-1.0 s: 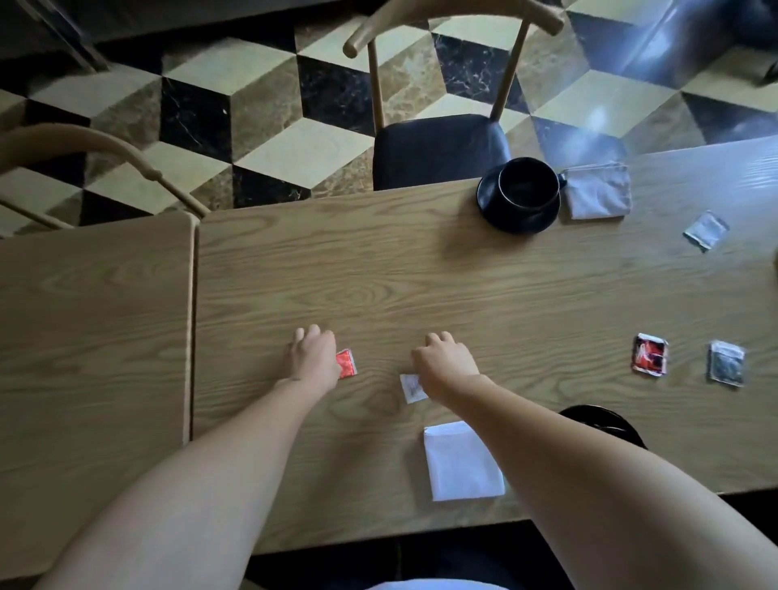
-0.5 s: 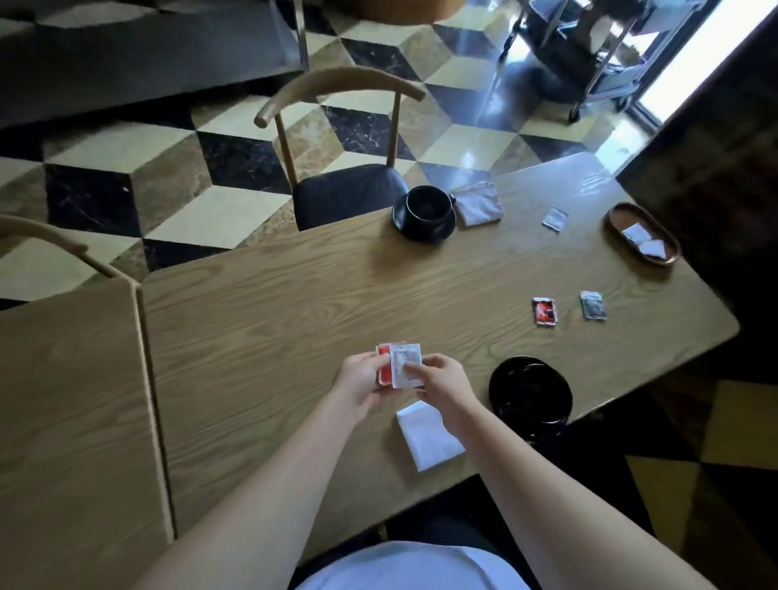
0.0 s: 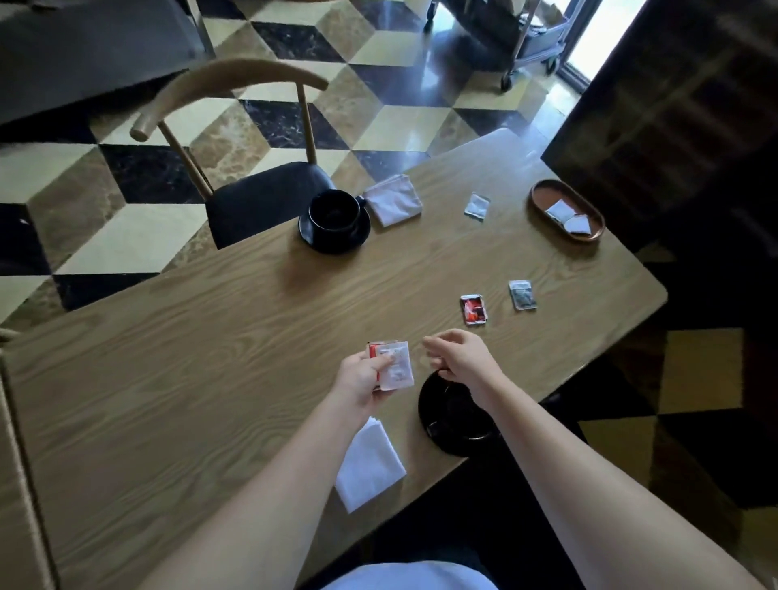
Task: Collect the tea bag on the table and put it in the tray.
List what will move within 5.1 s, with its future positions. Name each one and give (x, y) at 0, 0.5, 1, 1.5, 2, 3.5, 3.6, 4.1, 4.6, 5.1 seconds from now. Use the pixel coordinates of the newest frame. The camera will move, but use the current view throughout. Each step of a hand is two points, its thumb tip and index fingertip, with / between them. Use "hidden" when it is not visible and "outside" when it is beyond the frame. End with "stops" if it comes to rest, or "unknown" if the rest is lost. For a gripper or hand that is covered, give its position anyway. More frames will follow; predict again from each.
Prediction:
red tea bag: (374, 355) (403, 317) (431, 310) (440, 286) (435, 275) (386, 295) (393, 310) (501, 564) outside outside
white tea bag: (395, 365) (423, 327) (439, 308) (451, 289) (446, 279) (396, 291) (405, 305) hidden hidden hidden
red and black tea bag: (473, 310) (471, 307) (457, 302) (467, 298) (462, 287) hidden hidden hidden hidden hidden
gray-green tea bag: (521, 294) (521, 294) (521, 294) (521, 293) (507, 281) (416, 298) (419, 315) (529, 570) hidden hidden
white tea bag: (477, 207) (477, 207) (477, 207) (477, 207) (477, 207) (449, 272) (455, 299) outside outside hidden
left hand: (395, 362)/(397, 353) (419, 325)/(423, 315) (440, 295)/(447, 292) (464, 302)/(460, 285) (456, 287)/(455, 273) (418, 293)/(408, 285) (427, 308)/(418, 298) outside/(548, 562) outside outside
right hand: (420, 341)/(427, 345) (466, 307)/(484, 310) (459, 297)/(462, 303) (522, 286)/(536, 288) (507, 275)/(516, 277) (453, 274)/(461, 278) (458, 300)/(465, 306) outside outside outside

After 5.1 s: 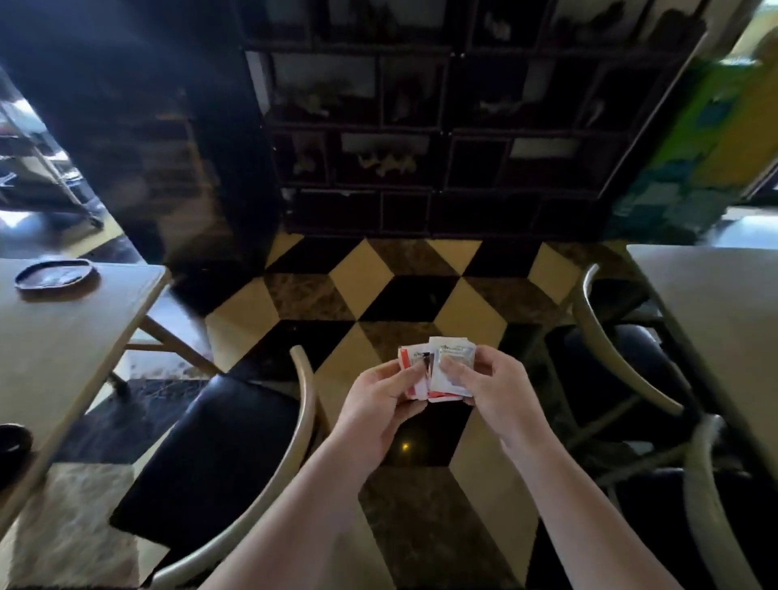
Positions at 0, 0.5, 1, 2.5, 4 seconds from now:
red tea bag: (406, 359) (457, 252) (368, 175) hidden hidden
white tea bag: (452, 365) (495, 242) (399, 161) (75, 212) (24, 251)
left hand: (424, 365)/(434, 366) (469, 253)/(476, 255) (382, 174)/(383, 177) (86, 226)/(88, 231) (51, 259)/(44, 264)
right hand: (440, 356)/(444, 349) (486, 246)/(487, 246) (393, 167)/(398, 165) (84, 222)/(75, 226) (50, 247)/(39, 245)

